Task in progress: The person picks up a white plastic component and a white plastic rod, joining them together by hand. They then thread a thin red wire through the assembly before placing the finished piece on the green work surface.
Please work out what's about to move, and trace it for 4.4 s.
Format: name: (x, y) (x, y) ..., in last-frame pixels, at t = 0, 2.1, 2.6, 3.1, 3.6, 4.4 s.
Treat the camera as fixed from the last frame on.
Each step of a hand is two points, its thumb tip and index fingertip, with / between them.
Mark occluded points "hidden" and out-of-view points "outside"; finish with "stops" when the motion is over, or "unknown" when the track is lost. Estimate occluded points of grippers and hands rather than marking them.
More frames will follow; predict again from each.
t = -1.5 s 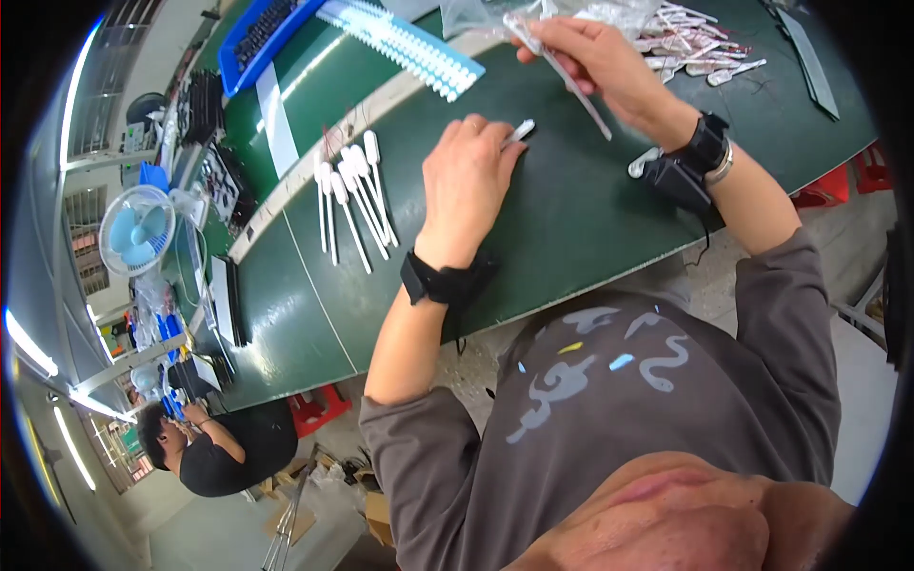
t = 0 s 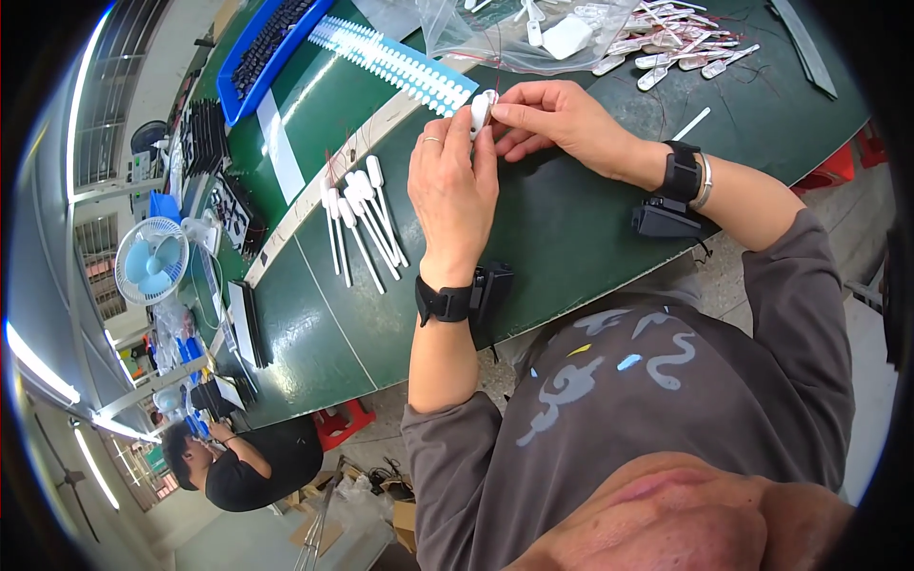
white plastic stem housing with red wire: (488, 106) (488, 115) (491, 110) (495, 124) (505, 125) (501, 140)
white plastic stem cover: (478, 114) (485, 115) (490, 109) (492, 121) (504, 124) (500, 136)
left hand: (484, 134)/(469, 112) (485, 139)/(469, 112) (483, 131)/(469, 99) (498, 139)/(480, 128) (508, 141)/(493, 134) (528, 150)/(514, 121)
right hand: (502, 105)/(486, 116) (508, 99)/(487, 99) (507, 111)/(482, 95) (513, 126)/(490, 108) (520, 130)/(506, 116) (513, 151)/(491, 133)

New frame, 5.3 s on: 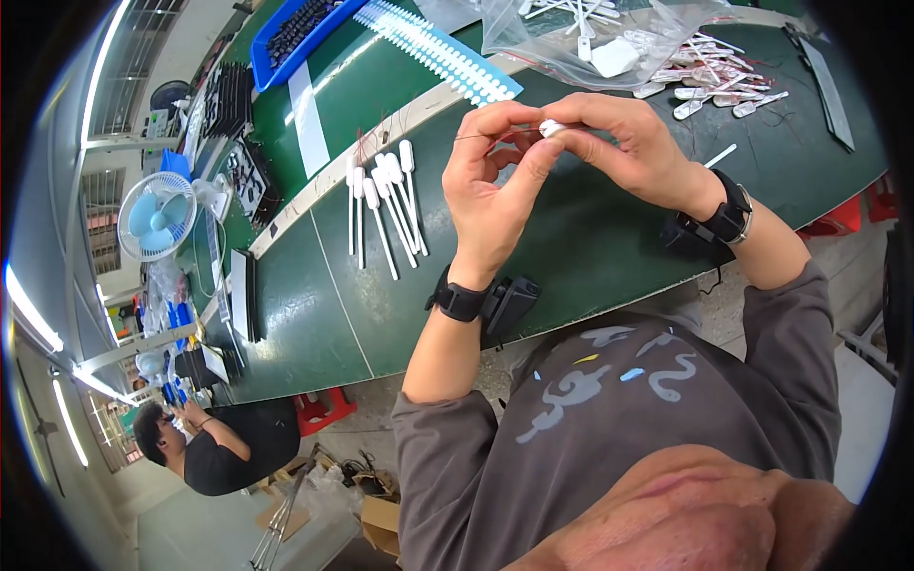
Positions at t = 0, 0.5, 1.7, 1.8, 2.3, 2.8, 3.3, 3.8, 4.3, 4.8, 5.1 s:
white plastic stem housing with red wire: (551, 130) (553, 128) (549, 141) (550, 142) (564, 139) (578, 134) (563, 144) (545, 120) (560, 137) (562, 136) (558, 148)
white plastic stem cover: (550, 128) (551, 127) (548, 140) (549, 141) (563, 138) (580, 134) (564, 144) (543, 119) (558, 135) (564, 132) (560, 145)
left hand: (553, 147)/(533, 116) (528, 134)/(531, 122) (526, 138)/(521, 134) (527, 141)/(524, 134) (520, 127)/(528, 121) (504, 115)/(526, 117) (563, 142)/(579, 153) (548, 139)/(532, 119) (565, 154)/(549, 141) (494, 132)/(506, 130) (520, 134)/(525, 130)
right hand: (561, 143)/(540, 121) (559, 141)/(541, 127) (550, 139)/(538, 152) (550, 138)/(541, 154) (554, 124)/(540, 140) (572, 78)/(547, 90) (561, 93)/(538, 102) (562, 123)/(544, 110) (569, 150)/(560, 127) (561, 164)/(562, 131) (553, 171)/(558, 141)

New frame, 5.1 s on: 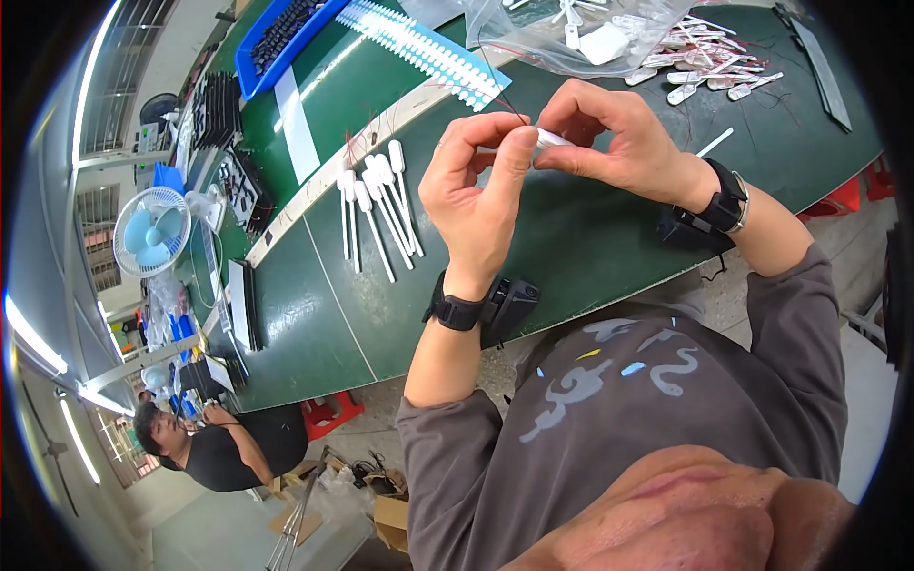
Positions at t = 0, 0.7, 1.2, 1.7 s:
white plastic stem housing with red wire: (551, 140) (561, 156) (560, 148) (561, 159)
white plastic stem cover: (553, 137) (562, 152) (562, 145) (562, 157)
left hand: (511, 127)/(515, 123) (489, 115)/(500, 111) (520, 123)/(523, 108) (510, 131)/(523, 121)
right hand: (547, 164)/(550, 132) (541, 151)/(526, 131) (543, 143)/(538, 122) (541, 154)/(542, 139)

